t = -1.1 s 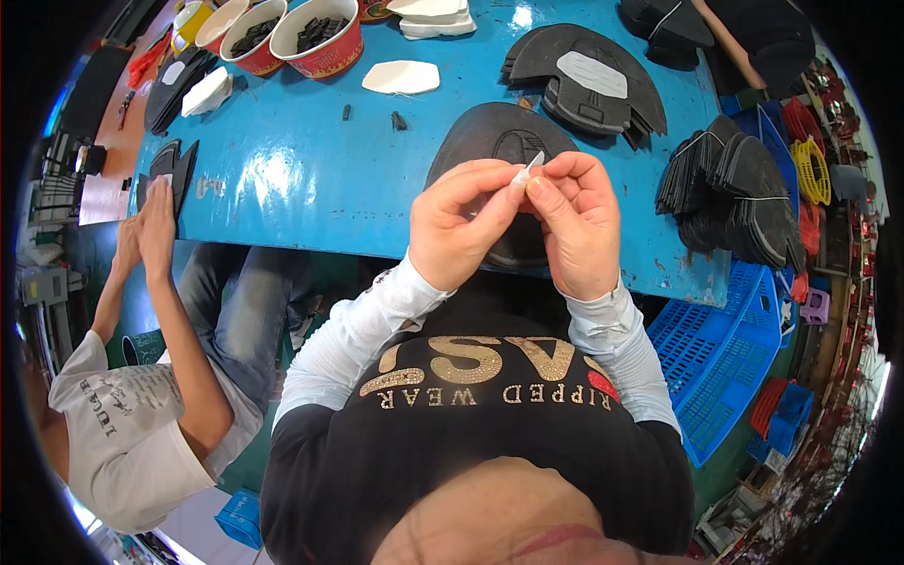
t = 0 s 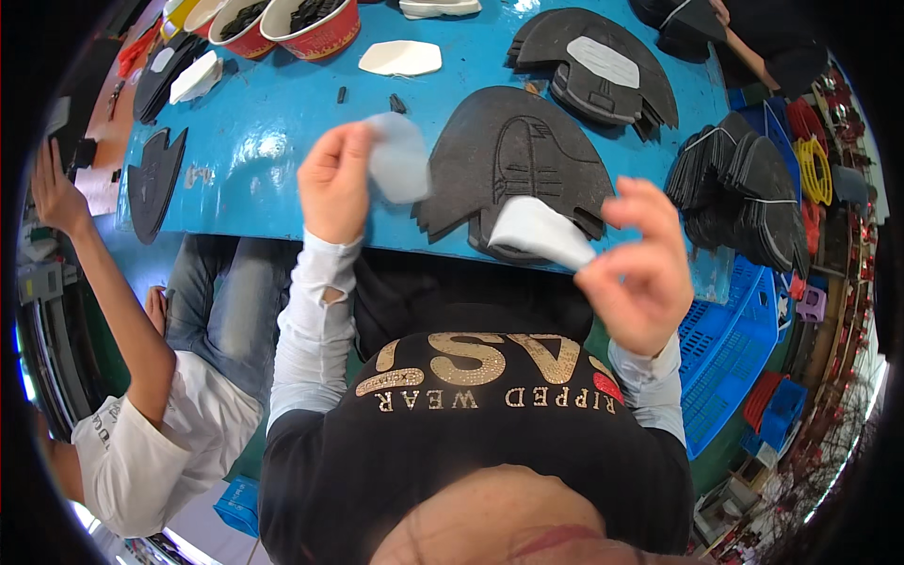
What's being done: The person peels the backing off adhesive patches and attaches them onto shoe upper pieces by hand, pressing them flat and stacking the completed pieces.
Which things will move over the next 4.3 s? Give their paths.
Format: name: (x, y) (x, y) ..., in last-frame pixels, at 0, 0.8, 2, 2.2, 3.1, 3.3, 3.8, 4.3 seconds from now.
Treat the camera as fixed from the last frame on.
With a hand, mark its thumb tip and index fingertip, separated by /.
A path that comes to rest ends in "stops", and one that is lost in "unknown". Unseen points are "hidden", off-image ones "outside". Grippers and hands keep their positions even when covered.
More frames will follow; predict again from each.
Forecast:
white adhesive patch: (540, 233) (526, 179) (523, 177) (524, 176) (599, 55) stops
black shoe upper piece: (514, 162) (514, 162) (514, 162) (519, 160) (594, 60) stops
white adhesive patch: (400, 58) (400, 58) (400, 58) (400, 58) (527, 215) (523, 239) (529, 196) (513, 206)
clear backing film: (398, 158) (508, 244) (455, 239) (496, 239) hidden hidden hidden hidden
left hand: (365, 132)/(380, 131) (499, 233)/(490, 231) (434, 229)/(434, 228) (475, 227)/(476, 225) (522, 174)/(526, 174) (524, 202)/(526, 200) (533, 231)/(535, 185) (503, 195)/(511, 186)
right hand: (568, 256)/(589, 248) (559, 171)/(573, 161) (559, 188)/(589, 145) (580, 178)/(601, 160) (580, 179)/(576, 157) (560, 194)/(566, 175) (542, 193)/(561, 178) (535, 193)/(545, 177)

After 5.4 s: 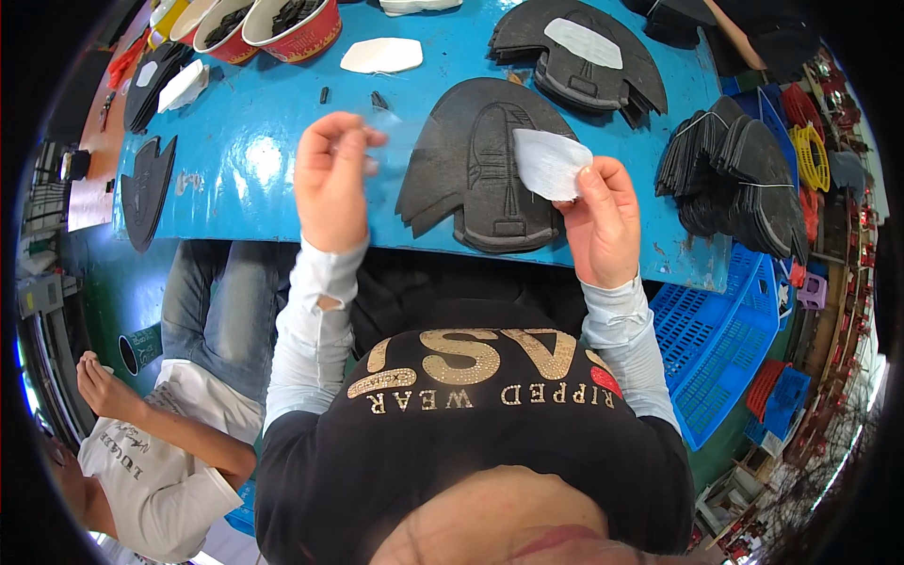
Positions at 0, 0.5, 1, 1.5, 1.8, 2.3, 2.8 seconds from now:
white adhesive patch: (549, 164) (519, 196) (524, 218) (496, 219) (514, 160) (497, 164) (503, 165)
clear backing film: (387, 147) (449, 250) (457, 273) hidden hidden hidden hidden
left hand: (355, 137)/(361, 128) (496, 185)/(490, 177) (480, 219)/(496, 212) (464, 222)/(453, 225) (485, 161)/(457, 172) (486, 199)/(489, 156) (450, 204)/(456, 164)
right hand: (584, 172)/(580, 168) (548, 197)/(552, 173) (543, 177)/(525, 179) (531, 209)/(540, 211) (539, 162)/(551, 164) (493, 210)/(511, 136) (556, 170)/(584, 138)

